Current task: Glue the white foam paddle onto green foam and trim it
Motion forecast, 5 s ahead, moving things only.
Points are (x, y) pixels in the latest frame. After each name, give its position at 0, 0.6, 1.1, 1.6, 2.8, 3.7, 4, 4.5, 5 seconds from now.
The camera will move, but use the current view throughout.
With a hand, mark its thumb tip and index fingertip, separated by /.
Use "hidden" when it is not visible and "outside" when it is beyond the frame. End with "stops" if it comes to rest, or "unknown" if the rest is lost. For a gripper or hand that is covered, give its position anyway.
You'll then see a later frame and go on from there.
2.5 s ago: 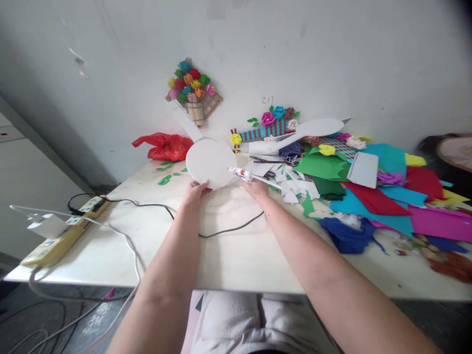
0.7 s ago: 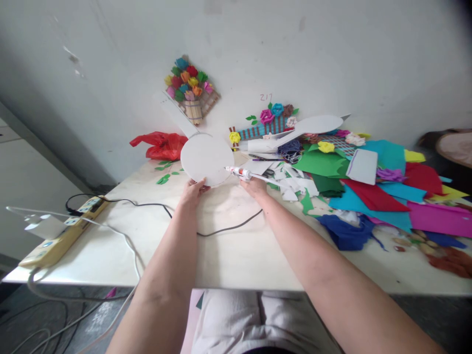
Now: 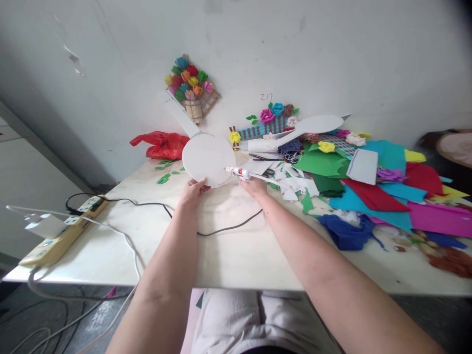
white foam paddle: (207, 157) (208, 156) (209, 156) (209, 157) (210, 157) (209, 161) (208, 161) (209, 161) (215, 165)
white hot glue gun: (241, 173) (241, 172) (241, 173) (241, 172) (240, 173) (245, 169) (246, 171) (246, 171) (252, 168)

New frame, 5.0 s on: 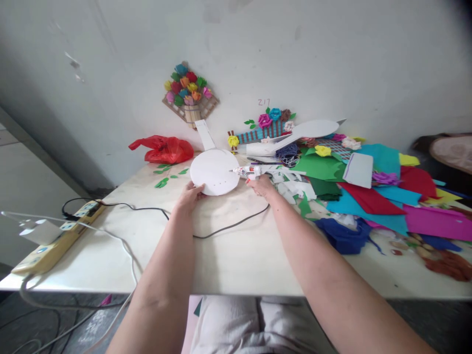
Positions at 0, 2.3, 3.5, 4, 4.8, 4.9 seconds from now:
white hot glue gun: (250, 172) (246, 175) (244, 176) stops

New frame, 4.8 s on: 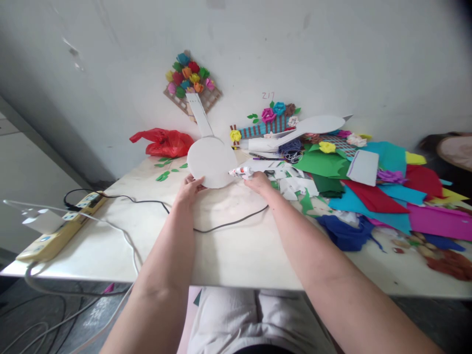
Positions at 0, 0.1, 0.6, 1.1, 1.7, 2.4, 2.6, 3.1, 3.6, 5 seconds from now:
white foam paddle: (211, 160) (211, 160) (211, 160) (204, 155) (197, 152) (198, 153) (186, 147) (218, 156) (228, 159) (214, 165)
white hot glue gun: (243, 172) (243, 172) (243, 172) (244, 172) (246, 171) (237, 179) (237, 181) stops
left hand: (206, 178)/(204, 173) (206, 178)/(204, 173) (206, 177)/(202, 173) (201, 174)/(197, 169) (195, 173)/(191, 169) (198, 172)/(195, 171) (192, 169)/(190, 170) (203, 176)/(205, 166) (208, 177)/(207, 164) (193, 168)/(193, 174)

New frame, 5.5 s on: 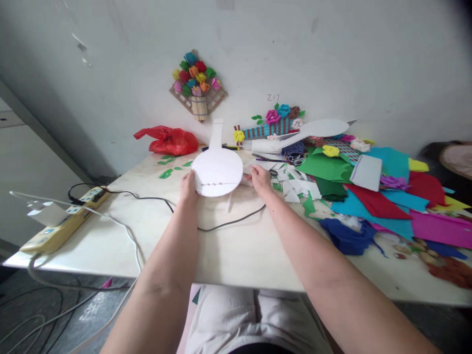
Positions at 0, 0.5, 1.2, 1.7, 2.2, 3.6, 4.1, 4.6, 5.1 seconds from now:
white foam paddle: (217, 170) (206, 168) (211, 177) stops
white hot glue gun: (240, 185) (239, 181) (255, 164) (247, 165) (236, 169) (215, 163) (222, 165) (224, 166) (228, 166)
white foam offcut sheet: (262, 165) (262, 165) (262, 165) (262, 165) (262, 165) (262, 165) (262, 156) (283, 164) (284, 161)
left hand: (194, 168)/(195, 173) (183, 171)/(189, 180) (193, 176)/(190, 173) (205, 171)/(207, 172) (236, 176)/(235, 181) (227, 170)/(221, 177) (234, 174)/(227, 178) (235, 176)/(228, 179) (237, 177)/(229, 181)
right hand: (251, 169)/(246, 171) (247, 185)/(246, 179) (251, 171)/(254, 173) (251, 174)/(250, 176) unknown

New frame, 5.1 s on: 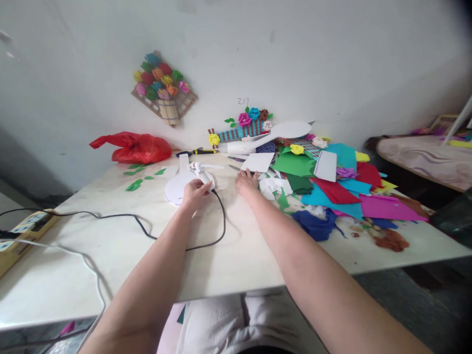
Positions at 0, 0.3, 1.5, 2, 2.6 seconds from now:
white hot glue gun: (200, 173) (202, 173) (213, 167) (227, 173) (228, 177)
left hand: (214, 182)/(207, 186) (216, 183)/(209, 188) (219, 180)/(216, 182) (180, 185)/(180, 183) (176, 183)/(169, 180)
right hand: (238, 179)/(237, 175) (240, 177)/(236, 174) (221, 179)/(220, 178) (240, 177)/(238, 173) (242, 180)/(237, 173)

